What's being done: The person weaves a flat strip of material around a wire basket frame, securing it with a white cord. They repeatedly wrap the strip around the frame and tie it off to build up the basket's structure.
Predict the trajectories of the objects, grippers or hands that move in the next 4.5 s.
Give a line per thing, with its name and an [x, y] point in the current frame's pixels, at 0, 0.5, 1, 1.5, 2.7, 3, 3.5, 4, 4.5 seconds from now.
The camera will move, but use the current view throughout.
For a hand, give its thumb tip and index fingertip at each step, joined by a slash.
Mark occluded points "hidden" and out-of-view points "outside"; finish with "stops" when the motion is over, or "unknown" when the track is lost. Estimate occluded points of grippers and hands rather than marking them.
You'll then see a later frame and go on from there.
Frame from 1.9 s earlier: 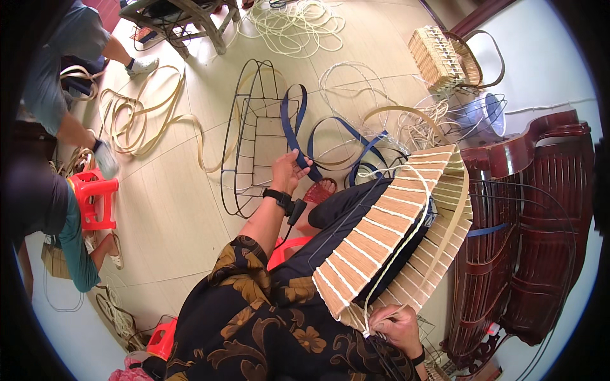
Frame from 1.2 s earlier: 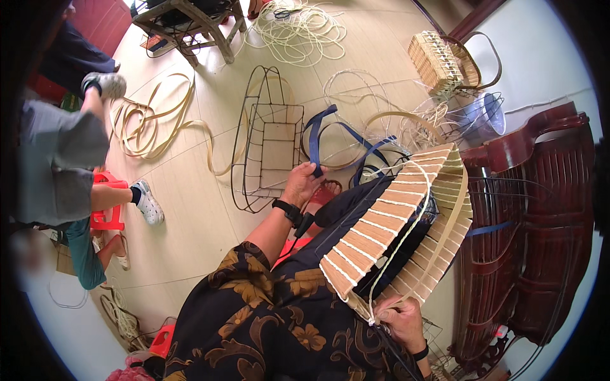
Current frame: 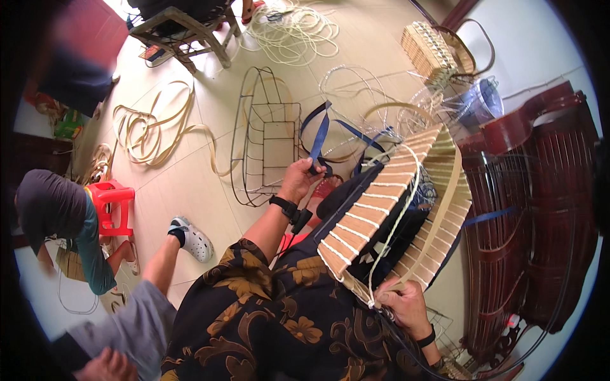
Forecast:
partly woven wire-frame basket: [400, 217] [396, 223] [401, 229] [408, 230] [408, 217] stops
blue flat strip: [319, 143] [338, 147] stops
tan flat weaving strip: [441, 211] [433, 213] [425, 221] [429, 220] [421, 213] stops
left hand: [309, 158]/[313, 163] [312, 153]/[308, 144] [324, 270]/[345, 257] [360, 280]/[369, 272] [357, 290]/[364, 291] [357, 289]/[364, 290] [350, 290]/[355, 289] stops
right hand: [377, 294]/[376, 294] [370, 285]/[365, 285] [364, 281]/[359, 280] [369, 262]/[369, 268] [367, 267]/[363, 272] [369, 268]/[365, 272] [376, 260]/[370, 260] stops

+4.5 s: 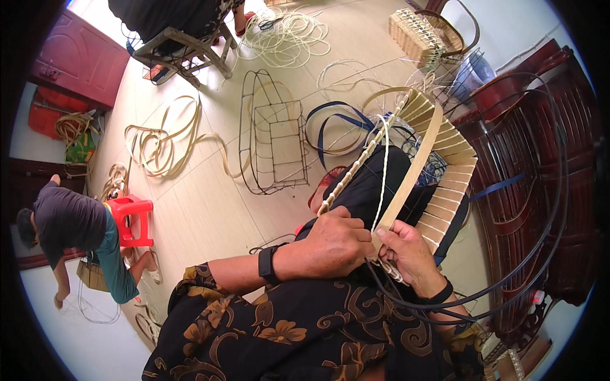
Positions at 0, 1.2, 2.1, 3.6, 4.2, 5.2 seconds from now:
partly woven wire-frame basket: [402, 179] [417, 182] [416, 177] [399, 183] [404, 175] [346, 212]
tan flat weaving strip: [413, 174] [411, 171] [379, 158] [394, 171] [400, 174] [347, 201]
left hand: [357, 256]/[361, 254] [343, 251]/[351, 245] [321, 240]/[335, 235] [349, 252]/[358, 245] [358, 254]/[370, 240] [366, 262]/[355, 264]
right hand: [378, 230]/[375, 231] [386, 245]/[385, 242] [400, 270]/[408, 256] [405, 272]/[413, 256] [382, 269]/[388, 257] [393, 259]/[394, 256]

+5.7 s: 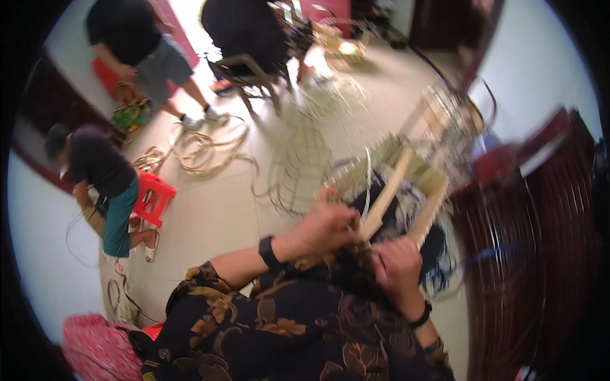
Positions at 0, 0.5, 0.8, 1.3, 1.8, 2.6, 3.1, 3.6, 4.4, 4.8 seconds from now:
partly woven wire-frame basket: [386, 195] [391, 196] [389, 202] [387, 206] [389, 202] [396, 208] [397, 203] stops
tan flat weaving strip: [389, 190] [392, 197] [396, 196] [399, 202] [401, 200] [402, 203] [406, 202] stops
left hand: [356, 238]/[352, 231] [352, 244]/[349, 239] [351, 252]/[347, 246] [354, 249]/[349, 249] [349, 249]/[348, 248] [345, 254]/[344, 250] [348, 251]/[347, 252] stops
right hand: [371, 255]/[376, 253] [363, 255]/[367, 252] [371, 248]/[367, 250] [375, 243]/[369, 246] [375, 241]/[372, 246] [359, 245]/[356, 249] [366, 246]/[365, 252] stops

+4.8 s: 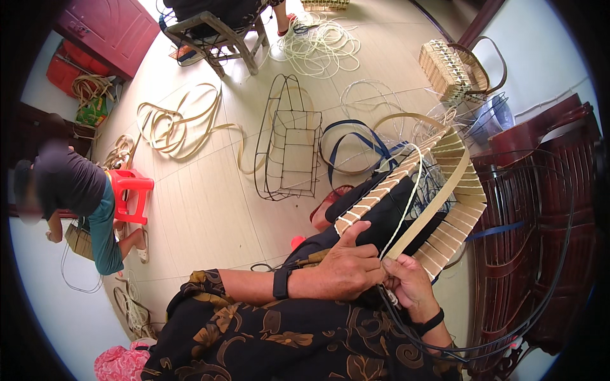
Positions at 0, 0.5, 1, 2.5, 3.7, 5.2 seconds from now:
partly woven wire-frame basket: [419, 203] [418, 205] [419, 207] [419, 214] [378, 188] [389, 169]
tan flat weaving strip: [437, 205] [432, 211] [435, 207] [421, 205] [402, 162] hidden
left hand: [372, 275]/[373, 277] [375, 276]/[373, 278] [375, 274]/[372, 277] [358, 264]/[360, 262] [386, 190]/[381, 175] [392, 142]/[386, 135]
right hand: [387, 258]/[383, 262] [388, 258]/[386, 263] [389, 258]/[386, 262] [429, 255]/[434, 250] [451, 155]/[437, 165] [449, 192]/[443, 173]

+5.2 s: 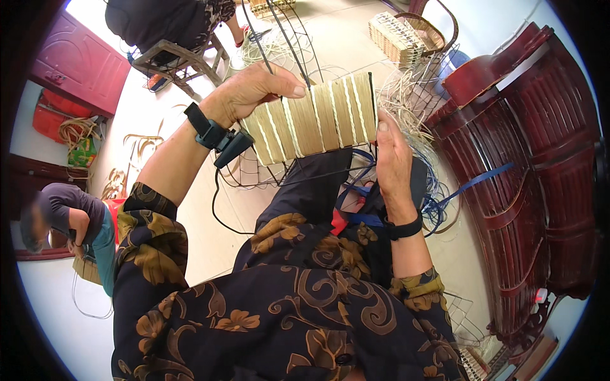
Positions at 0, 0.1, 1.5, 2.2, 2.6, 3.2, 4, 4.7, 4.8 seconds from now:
partly woven wire-frame basket: [313, 119] [312, 120] [345, 138] [365, 150] [374, 156] [406, 193] [410, 195] [418, 206] [419, 206]
left hand: [302, 92]/[302, 90] [301, 93]/[300, 90] [339, 147]/[347, 144] [370, 136]/[377, 128] [380, 141]/[390, 143] [416, 182]/[421, 183] [425, 184]/[427, 185] [419, 189]/[419, 190] [422, 189]/[420, 190]
right hand: [383, 125]/[379, 114] [383, 124]/[378, 113] [355, 149]/[365, 145] [390, 140]/[401, 145] [400, 148]/[414, 158] [425, 192]/[438, 208] [429, 194]/[439, 210] [430, 201]/[442, 224] [433, 205]/[440, 224]

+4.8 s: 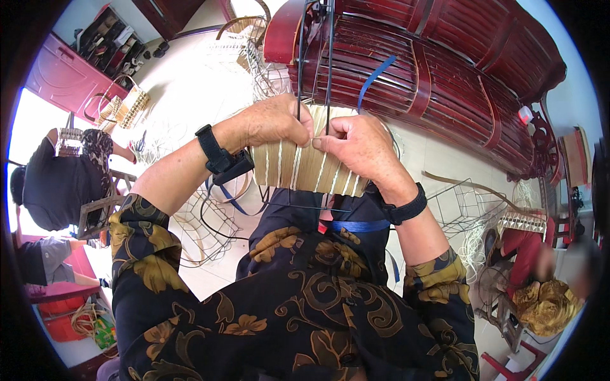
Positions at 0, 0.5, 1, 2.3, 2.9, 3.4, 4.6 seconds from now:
partly woven wire-frame basket: [312, 154] [320, 158] [318, 153] [339, 134] [344, 137] [391, 118] [394, 125]
left hand: [302, 143]/[302, 144] [313, 144]/[319, 145] [309, 135]/[311, 134] [309, 119]/[315, 117] [315, 125]/[315, 119] [349, 128]/[351, 120] [350, 172]/[350, 166]
right hand: [318, 144]/[341, 150] [325, 146]/[347, 153] [321, 139]/[339, 142] [318, 117]/[332, 115] [328, 121]/[339, 118] [351, 129]/[364, 126] [358, 175]/[361, 174]

